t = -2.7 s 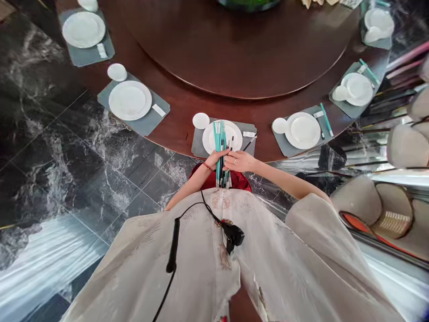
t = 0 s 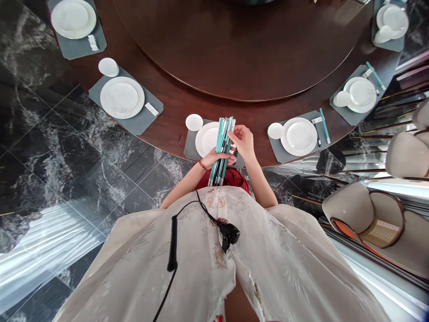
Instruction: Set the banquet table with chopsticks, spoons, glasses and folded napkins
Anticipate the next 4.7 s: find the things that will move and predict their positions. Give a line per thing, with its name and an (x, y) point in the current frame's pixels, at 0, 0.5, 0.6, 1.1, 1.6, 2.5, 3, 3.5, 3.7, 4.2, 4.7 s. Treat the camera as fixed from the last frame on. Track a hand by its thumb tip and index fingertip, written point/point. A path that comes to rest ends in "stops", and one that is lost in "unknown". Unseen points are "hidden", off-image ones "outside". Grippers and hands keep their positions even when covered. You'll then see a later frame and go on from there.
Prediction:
bundle of teal chopsticks and dark spoons: (221, 151) (219, 153) (219, 153) (220, 154) (217, 153) (214, 156) (215, 157) (213, 159) (213, 161) (196, 167) (137, 175)
pair of teal chopsticks: hidden (226, 145) (226, 145) (301, 85) (249, 151) (245, 149) (246, 147) (343, 228) stops
left hand: (232, 156)/(233, 150) (226, 159)/(233, 152) (226, 160)/(233, 153) (228, 158)/(230, 156) (225, 156)/(225, 154) (222, 157)/(220, 155) (223, 158)/(221, 156) (221, 160)/(219, 157) (221, 162)/(219, 160) (203, 165)/(204, 164) (144, 171)/(150, 165)
right hand: (227, 131)/(231, 130) (223, 128)/(224, 119) (223, 126)/(224, 121) (345, 55)/(344, 48) (252, 148)/(249, 149) (243, 152)/(247, 151) (245, 151)/(246, 150) (230, 159)/(235, 155) (231, 159)/(235, 154) (205, 151)/(209, 150) (116, 159)/(126, 153)

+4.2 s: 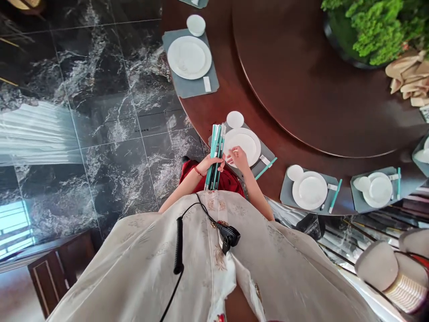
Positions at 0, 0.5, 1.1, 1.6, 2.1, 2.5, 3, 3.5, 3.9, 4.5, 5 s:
bundle of teal chopsticks and dark spoons: (215, 157) (161, 130) (141, 106) (216, 172) (243, 211) (245, 217) (245, 214) (247, 216) stops
pair of teal chopsticks: hidden hidden (136, 80) (231, 160) (285, 217) (255, 208) (249, 202) (250, 208) (251, 208) (260, 233) (260, 233)
dark long-handled spoon: hidden hidden hidden hidden hidden hidden hidden hidden hidden (271, 276) (275, 293)
left hand: (224, 160)/(223, 159) (171, 131)/(177, 129) (150, 105)/(158, 107) (226, 180)/(227, 173) (246, 223)/(246, 215) (246, 226)/(246, 219) (246, 223)/(246, 217) (249, 226)/(248, 218) (249, 224)/(249, 217) (249, 222)/(248, 216) (249, 228)/(247, 219)
right hand: (228, 149)/(230, 150) (156, 105)/(166, 105) (133, 63)/(147, 71) (235, 153)/(229, 148) (273, 214)/(272, 209) (241, 206)/(241, 205) (237, 203)/(237, 203) (239, 208)/(239, 209) (240, 210)/(242, 209) (254, 215)/(251, 211) (256, 219)/(260, 215)

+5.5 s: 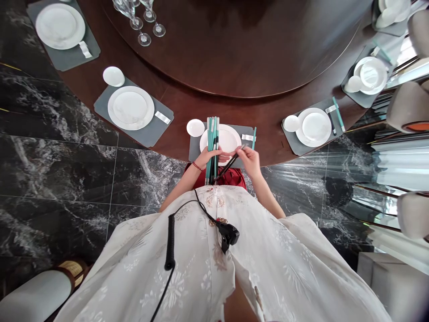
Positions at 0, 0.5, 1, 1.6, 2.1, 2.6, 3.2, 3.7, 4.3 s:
bundle of teal chopsticks and dark spoons: (212, 150) (209, 152) (206, 155) (205, 155) (194, 158) (171, 160) (173, 181) (185, 180) (194, 187)
pair of teal chopsticks: (253, 143) (253, 143) (253, 143) (253, 143) (241, 145) (363, 213) stops
dark long-handled spoon: (228, 165) (249, 155) (243, 150) (290, 178) (356, 217) stops
pair of teal chopsticks: hidden hidden hidden hidden hidden hidden hidden (176, 163) (189, 166)
left hand: (224, 151)/(222, 151) (220, 149)/(216, 150) (216, 151)/(212, 152) (215, 150)/(211, 152) (202, 151)/(200, 153) (178, 151)/(178, 154) (180, 176)/(182, 169) (192, 175)/(190, 168) (204, 183)/(202, 175)
right hand: (240, 148)/(237, 150) (249, 154)/(246, 153) (243, 152)/(244, 153) unknown

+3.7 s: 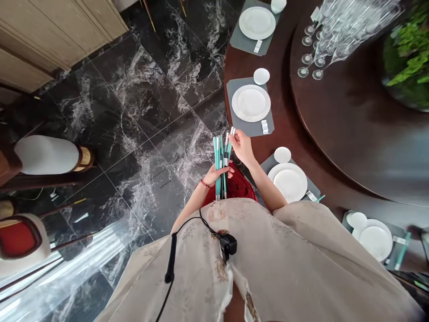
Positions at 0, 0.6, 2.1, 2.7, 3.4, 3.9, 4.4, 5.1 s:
bundle of teal chopsticks and dark spoons: (221, 166) (232, 179) (302, 255) (331, 272) (310, 250) (317, 262) (315, 246) (307, 247)
pair of teal chopsticks: (230, 146) hidden outside outside stops
left hand: (232, 168)/(233, 161) (248, 184)/(246, 176) (304, 271)/(302, 263) (346, 291)/(327, 275) (308, 268)/(314, 259) (312, 279)/(319, 275) (312, 258)/(318, 259) (304, 259)/(310, 260)
right hand: (227, 135)/(227, 138) (251, 152)/(244, 152) (276, 235)/(278, 237) (297, 243)/(298, 241) (345, 284)/(338, 271) (324, 283)/(322, 266) (290, 247)/(288, 243) (265, 220)/(264, 219)

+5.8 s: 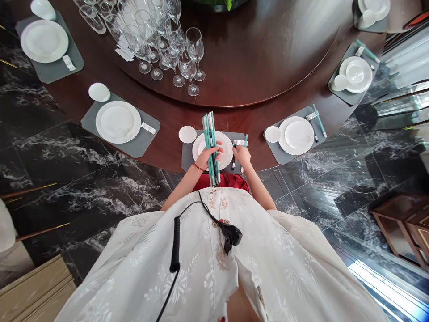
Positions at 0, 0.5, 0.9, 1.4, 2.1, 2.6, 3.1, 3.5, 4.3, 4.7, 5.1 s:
bundle of teal chopsticks and dark spoons: (212, 149) (213, 153) (211, 161) (209, 163) (184, 174) (158, 178) (152, 175) (209, 148) (237, 150) (245, 147) (235, 135)
dark long-handled spoon: hidden hidden hidden hidden hidden hidden hidden (235, 164) (276, 175) (255, 161) (290, 158)
left hand: (219, 147)/(221, 143) (219, 156)/(222, 150) (214, 163)/(220, 149) (212, 166)/(224, 155) (183, 180)/(188, 165) (159, 187)/(161, 168) (150, 186)/(164, 162) (205, 156)/(219, 143) (251, 147)/(242, 152) (260, 147)/(252, 151) (249, 130)/(246, 135)
right hand: (234, 150)/(236, 151) (232, 156)/(235, 156) (242, 163)/(243, 160) (212, 153)/(212, 152) (179, 171)/(181, 170) (156, 166)/(148, 148) (157, 166)/(152, 161) (228, 146)/(224, 140) (287, 167)/(264, 170) (241, 163)/(238, 157) (287, 164)/(271, 158)

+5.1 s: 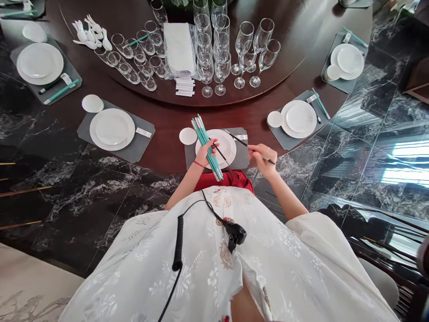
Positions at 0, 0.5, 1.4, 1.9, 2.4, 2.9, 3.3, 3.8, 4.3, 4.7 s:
bundle of teal chopsticks and dark spoons: (207, 148) (218, 148) (222, 158) (206, 156) (205, 157) (206, 155) (221, 151) (226, 152) (226, 151) (229, 151)
dark long-handled spoon: (248, 147) (230, 159) (238, 152) (238, 153) (238, 151) (237, 151) (241, 157) stops
left hand: (216, 138)/(217, 142) (232, 144)/(228, 147) (234, 154)/(234, 158) (213, 149)/(217, 152) (212, 149)/(215, 152) (214, 145)/(217, 148) (233, 150)/(232, 152) (236, 149)/(238, 151) stops
right hand: (253, 152)/(244, 151) (219, 133)/(224, 137) (240, 151)/(237, 150) (238, 159)/(239, 160) (238, 158)/(241, 155) (238, 160)/(239, 157) (230, 137)/(229, 132) (232, 133)/(231, 132) (234, 134)/(232, 132) (238, 144)/(235, 141)

